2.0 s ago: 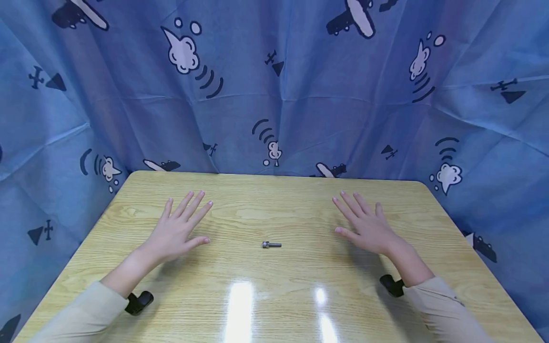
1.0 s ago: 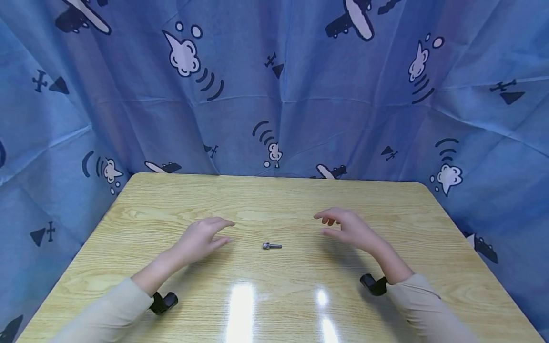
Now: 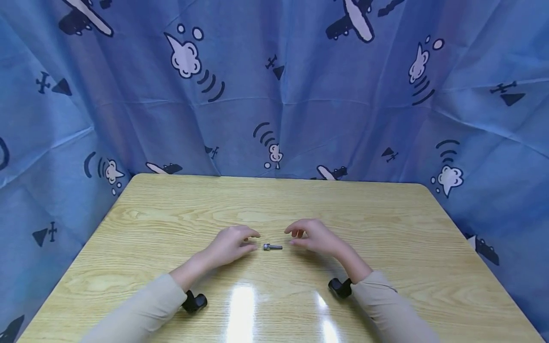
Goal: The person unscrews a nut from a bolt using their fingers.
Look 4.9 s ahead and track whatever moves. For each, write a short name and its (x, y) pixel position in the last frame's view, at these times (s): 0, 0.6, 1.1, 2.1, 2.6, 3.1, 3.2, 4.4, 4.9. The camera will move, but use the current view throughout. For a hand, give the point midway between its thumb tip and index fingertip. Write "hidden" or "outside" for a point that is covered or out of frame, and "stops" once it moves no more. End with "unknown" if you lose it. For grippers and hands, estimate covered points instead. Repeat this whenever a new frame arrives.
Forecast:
silver metal bolt: (273, 247) (273, 247) (272, 247) (271, 246) (271, 241) (273, 239) stops
small metal nut: (269, 247) (269, 247) (269, 247) (270, 246) (270, 241) (270, 239) (270, 239) (272, 236) (274, 236)
left hand: (269, 241) (274, 242) (277, 245) (277, 246) (278, 242) (278, 241) (278, 241) (281, 240) (282, 239)
right hand: (297, 237) (288, 240) (284, 245) (283, 246) (284, 241) (284, 240) (284, 240) (287, 238) (285, 234)

